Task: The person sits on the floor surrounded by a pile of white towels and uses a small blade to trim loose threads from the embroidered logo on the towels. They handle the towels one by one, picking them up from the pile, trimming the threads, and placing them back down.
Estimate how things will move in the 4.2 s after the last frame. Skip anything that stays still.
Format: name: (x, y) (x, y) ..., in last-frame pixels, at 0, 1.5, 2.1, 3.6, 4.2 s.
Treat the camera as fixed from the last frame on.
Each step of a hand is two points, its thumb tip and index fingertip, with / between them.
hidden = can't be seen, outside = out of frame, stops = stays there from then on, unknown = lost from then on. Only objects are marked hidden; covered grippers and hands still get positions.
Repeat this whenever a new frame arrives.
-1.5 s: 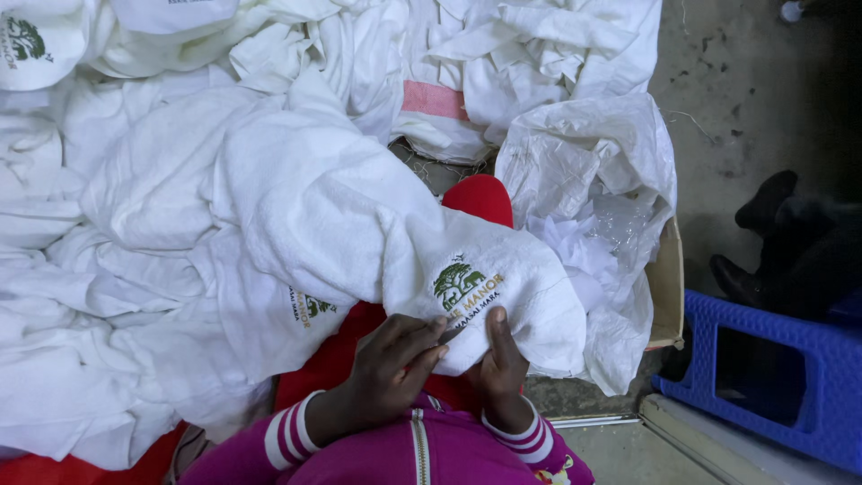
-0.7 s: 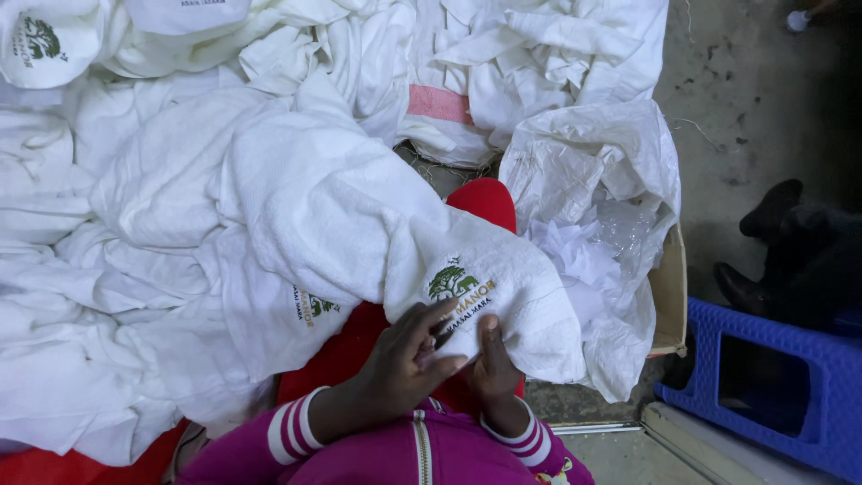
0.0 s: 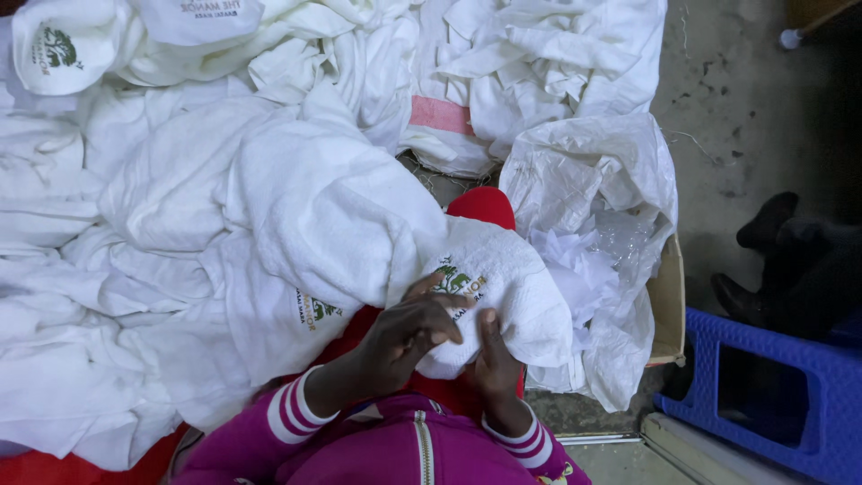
small dark thread snips: (431, 307) hidden (433, 340) hidden (434, 327)
left hand: (442, 339)/(459, 349) (451, 323)/(451, 332) (418, 340)/(456, 319) (452, 337)/(446, 349) (430, 334)/(466, 297)
right hand: (478, 347)/(490, 329) (483, 340)/(495, 322) (483, 335)/(492, 317) (470, 325)/(481, 300) (480, 330)/(495, 308)

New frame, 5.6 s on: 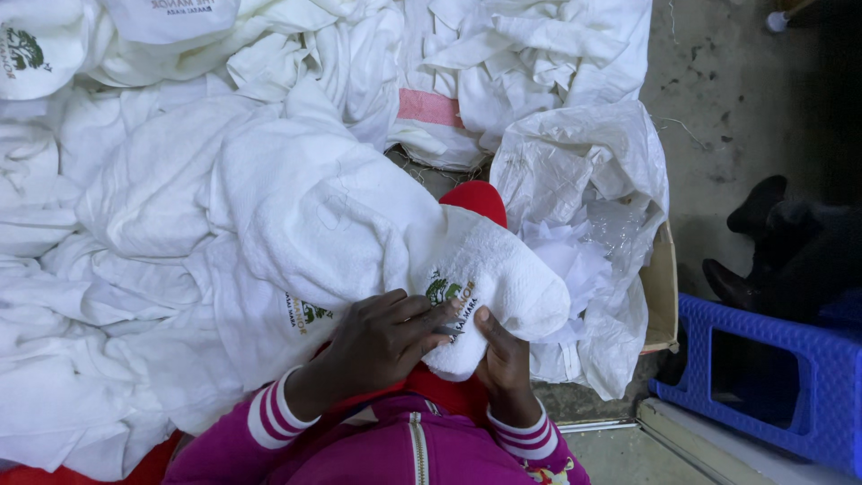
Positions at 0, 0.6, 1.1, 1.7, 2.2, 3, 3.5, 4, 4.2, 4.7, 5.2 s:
small dark thread snips: (444, 327) (437, 326) (436, 324) (435, 319) (430, 316) (429, 327) (414, 304) (425, 305) (425, 306) (445, 323) (450, 310)
left hand: (446, 344)/(460, 309) (439, 338)/(452, 321) (443, 337)/(454, 314) (438, 331)/(446, 309) (440, 333)/(445, 316) (432, 339)/(437, 322) (419, 319)/(422, 294) (427, 320)/(431, 297) (427, 316)/(433, 300) (448, 337)/(454, 309) (449, 331)/(456, 303)
right hand: (481, 317)/(479, 284) (476, 315)/(461, 293) (471, 325)/(466, 290) (480, 322)/(455, 298) (490, 334)/(470, 317) (503, 323)/(467, 296) (513, 326)/(477, 292) (514, 335)/(476, 296) (515, 338)/(475, 296) (497, 322)/(471, 289) (490, 324)/(469, 289)

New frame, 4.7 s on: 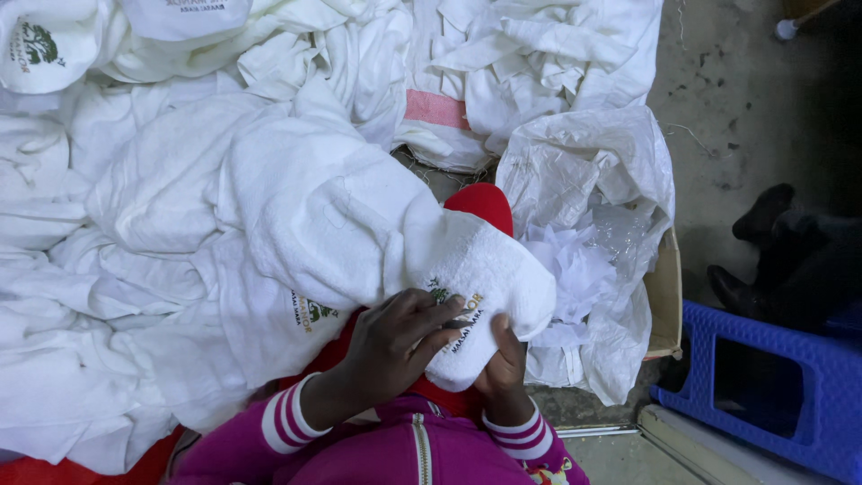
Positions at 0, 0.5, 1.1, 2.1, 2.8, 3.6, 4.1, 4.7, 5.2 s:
white towel with embroidered logo: (411, 256) (414, 255) (410, 254) (416, 252) (463, 286) (454, 278) (447, 298) (444, 284) (459, 286)
white towel with embroidered logo: (271, 313) (271, 313) (271, 313) (271, 313) (271, 313) (271, 313) (289, 256) (324, 236) (324, 236)
small dark thread snips: (453, 322) (458, 310) (452, 310) (453, 322) (396, 225) (453, 230) (183, 226) (371, 271) (409, 300)
left hand: (455, 336)/(462, 308) (456, 330)/(465, 302) (454, 322)/(463, 309) (456, 340)/(461, 319) (409, 256)/(414, 221) (437, 240)/(458, 214) (222, 233)/(256, 231) (370, 283)/(379, 265) (435, 341)/(421, 275)
right hand: (504, 323)/(478, 290) (497, 325)/(476, 289) (504, 325)/(472, 304) (507, 294)/(475, 277) (546, 312)/(513, 289) (443, 345)/(452, 319) (489, 301)/(500, 285) (549, 336)/(484, 302) (455, 347)/(451, 299)

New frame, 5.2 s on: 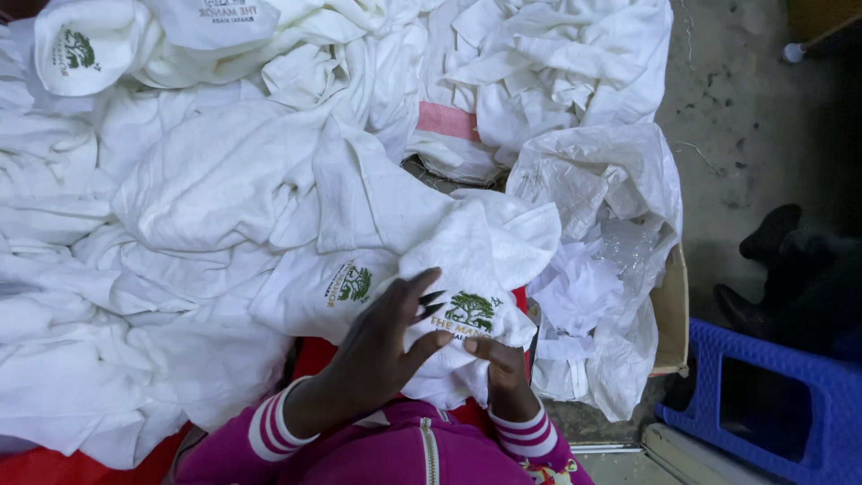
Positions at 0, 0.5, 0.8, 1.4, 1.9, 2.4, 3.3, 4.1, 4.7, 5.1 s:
left hand: (450, 345)/(438, 280) (431, 322)/(446, 293) (431, 320)/(446, 294) (421, 317)/(444, 307) (423, 310)/(442, 297) (424, 314)/(438, 289) (425, 319)/(434, 294) (419, 317)/(430, 295) stops
right hand: (467, 353)/(464, 306) (481, 365)/(482, 360) (482, 370)/(483, 359) (467, 366)/(465, 325) (462, 361)/(462, 325) (462, 361)/(461, 311) (462, 362)/(460, 311) (462, 362)/(458, 324) (461, 363)/(452, 317) (457, 363)/(452, 313)

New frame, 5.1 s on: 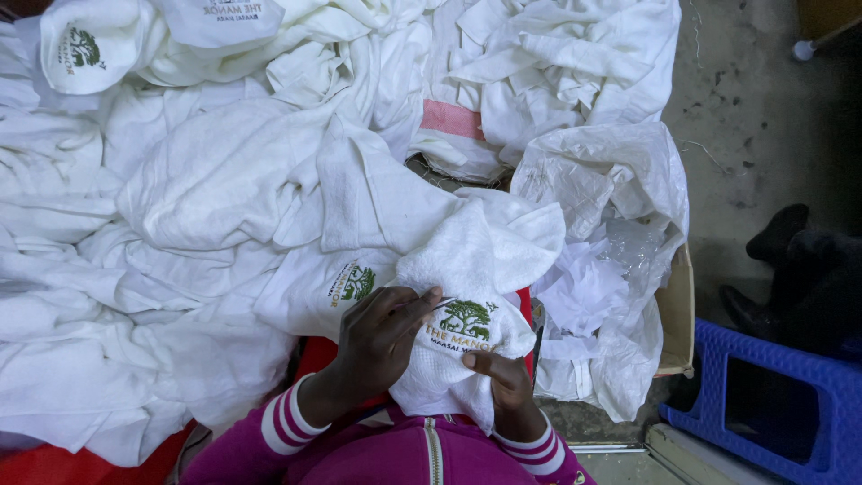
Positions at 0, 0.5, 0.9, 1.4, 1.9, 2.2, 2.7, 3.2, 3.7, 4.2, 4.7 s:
small dark thread snips: (436, 303) (437, 302) (455, 315) (459, 313) (452, 312) (459, 304) (458, 307) (455, 311) (458, 311) (448, 313) (446, 309)
left hand: (425, 315)/(438, 297) (430, 324)/(437, 291) (456, 332)/(460, 305) (455, 331)/(461, 304) (437, 331)/(465, 316) (456, 323)/(458, 300) (454, 321)/(459, 301) (455, 325)/(455, 302) (454, 322)/(456, 303) (450, 333)/(448, 312) (453, 330)/(445, 299)
right hand: (463, 365)/(457, 315) (455, 358)/(464, 305) (459, 350)/(466, 297) (515, 350)/(487, 304) (519, 320)/(466, 302) (518, 332)/(475, 313) (514, 345)/(476, 321) (500, 363)/(494, 320) (495, 357)/(493, 322) (509, 342)/(478, 314) (503, 334)/(482, 311)

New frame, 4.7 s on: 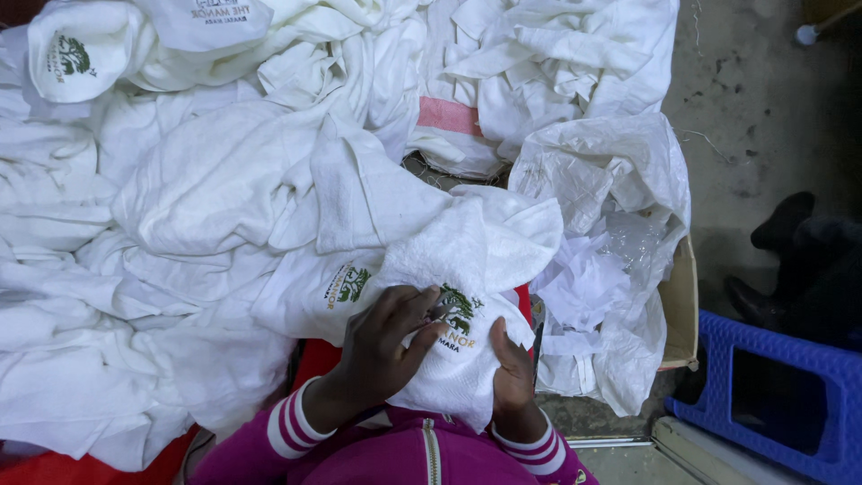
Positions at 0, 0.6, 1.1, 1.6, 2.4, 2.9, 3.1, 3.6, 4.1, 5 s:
small dark thread snips: (438, 309) (451, 314) (452, 313) (448, 317) (450, 315) (449, 315) (446, 316) (454, 322) (456, 325) (451, 315)
left hand: (446, 329)/(437, 299) (458, 332)/(453, 311) (458, 330)/(453, 310) (456, 332)/(451, 313) (456, 332)/(451, 312) (456, 332)/(452, 310) (453, 329)/(450, 315) (454, 343)/(459, 318) (455, 346)/(458, 329) (450, 332)/(456, 317)
right hand: (499, 332)/(477, 309) (490, 340)/(479, 318) (489, 363)/(488, 337) (485, 364)/(485, 340) (489, 366)/(488, 341) (481, 364)/(489, 336) (486, 366)/(488, 342) (479, 341)/(471, 306) (474, 349)/(462, 313) (474, 340)/(465, 305)

